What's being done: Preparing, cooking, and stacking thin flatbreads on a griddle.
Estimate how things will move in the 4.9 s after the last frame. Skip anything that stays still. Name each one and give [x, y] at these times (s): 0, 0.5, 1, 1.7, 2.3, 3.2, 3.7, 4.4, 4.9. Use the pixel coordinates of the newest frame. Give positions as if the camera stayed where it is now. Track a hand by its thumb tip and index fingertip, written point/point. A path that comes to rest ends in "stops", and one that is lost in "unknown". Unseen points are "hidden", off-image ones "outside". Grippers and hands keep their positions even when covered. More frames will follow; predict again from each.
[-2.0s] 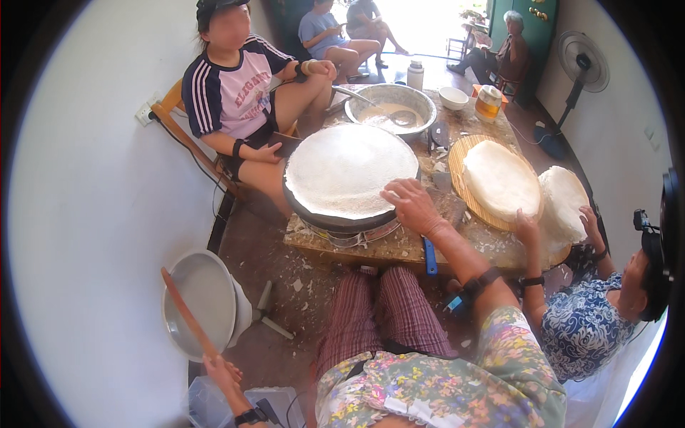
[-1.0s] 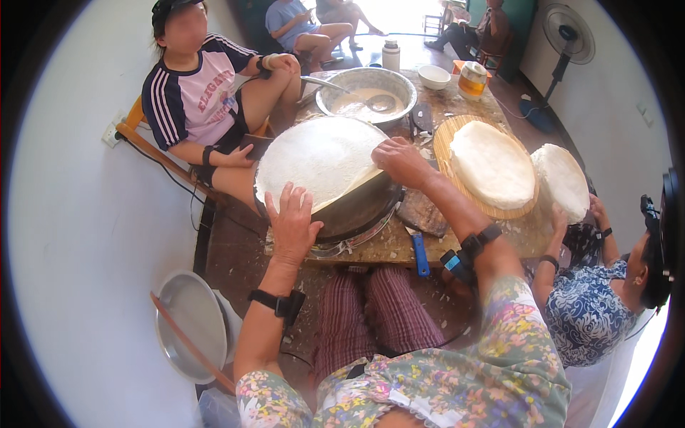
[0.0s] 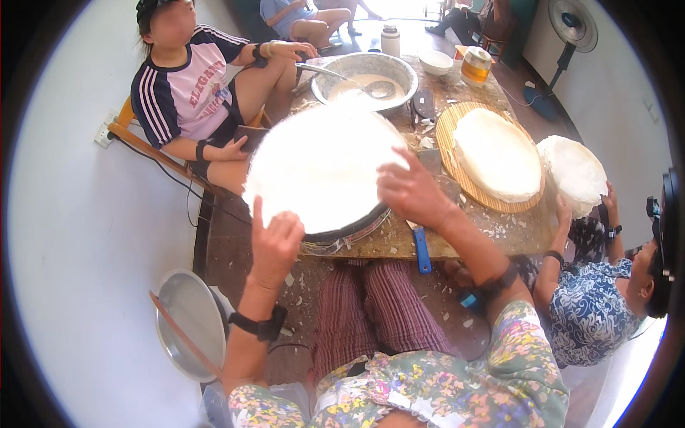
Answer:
long flat wooden stick: [190, 342] [190, 342] [190, 342] [195, 352] [197, 355] [271, 274] [416, 193] [434, 182] [321, 166]
thin round white flatbread: [324, 167] [333, 184] [397, 112] [499, 154] stops
left hand: [295, 218]/[296, 223] [317, 247]/[319, 244] [282, 308]/[272, 294] [280, 327]/[270, 312] [235, 363]/[219, 359] [301, 344]/[288, 325] [283, 313]/[263, 298] [236, 331]/[218, 327] [243, 331]/[220, 327]
right hand: [382, 180]/[383, 187] [349, 239]/[349, 233] [463, 106]/[461, 108] [517, 182]/[518, 183] [476, 276]/[475, 271] [330, 327]/[321, 304] [431, 252]/[433, 223] [467, 221]/[459, 188] [386, 166]/[362, 143]

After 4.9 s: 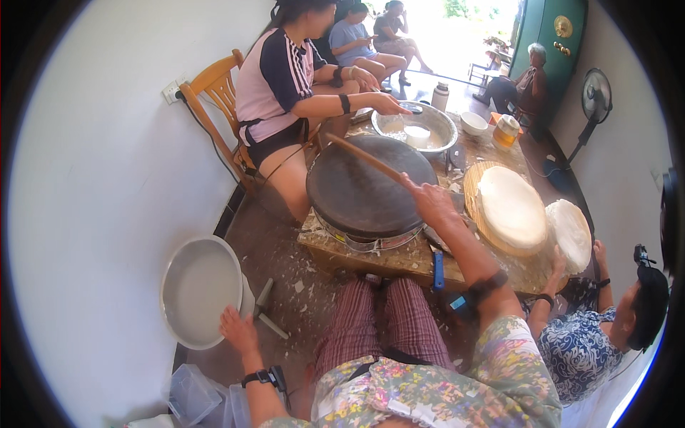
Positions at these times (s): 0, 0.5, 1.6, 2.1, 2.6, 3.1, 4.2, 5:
long flat wooden stick: [391, 172] [396, 181] [362, 233] [443, 246] [425, 241] [377, 315] [398, 333] [385, 332]
right hand: [423, 194]/[408, 172] [439, 210]/[421, 184] [433, 265]/[409, 242] [465, 295]/[459, 270] [453, 292]/[447, 265] [417, 331]/[398, 311] [427, 346]/[412, 325] [417, 345]/[397, 327]

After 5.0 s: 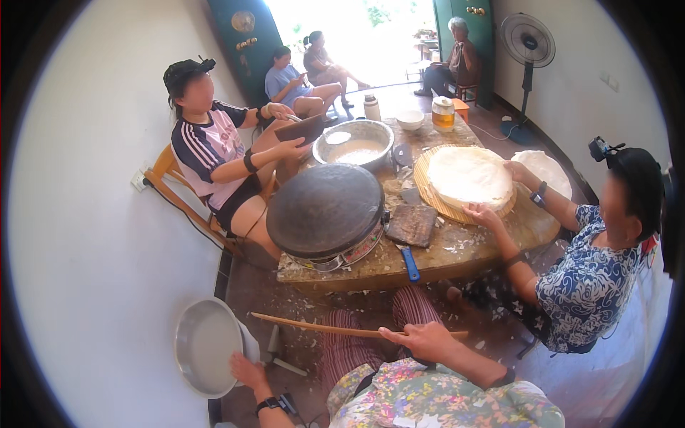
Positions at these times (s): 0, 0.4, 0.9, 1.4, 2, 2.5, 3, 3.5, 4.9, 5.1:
long flat wooden stick: [359, 333] [357, 336] [359, 338] [368, 345] [389, 336] [385, 330] [374, 340] [368, 346] hidden hidden
right hand: [411, 340]/[382, 328] [407, 341]/[379, 330] [402, 343]/[375, 332] [402, 350]/[376, 339] [431, 343]/[405, 332] [445, 343]/[425, 334] [439, 345]/[419, 339] [439, 347]/[415, 343] [439, 345]/[418, 341] [439, 341]/[418, 336]

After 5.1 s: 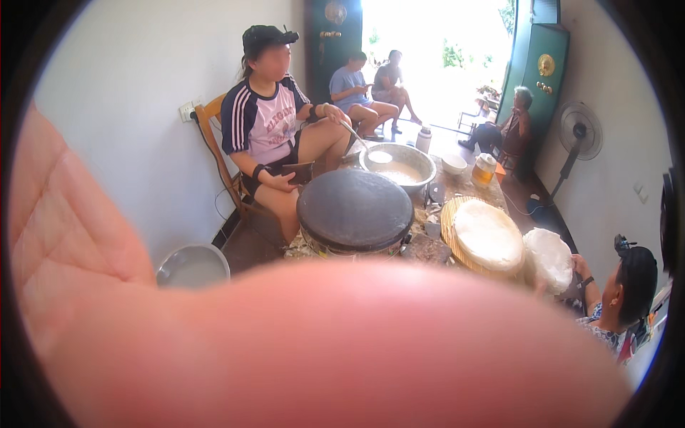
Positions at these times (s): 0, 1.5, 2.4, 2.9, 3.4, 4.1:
long flat wooden stick: hidden [364, 348] [355, 351] [350, 353] [357, 355] [364, 354]

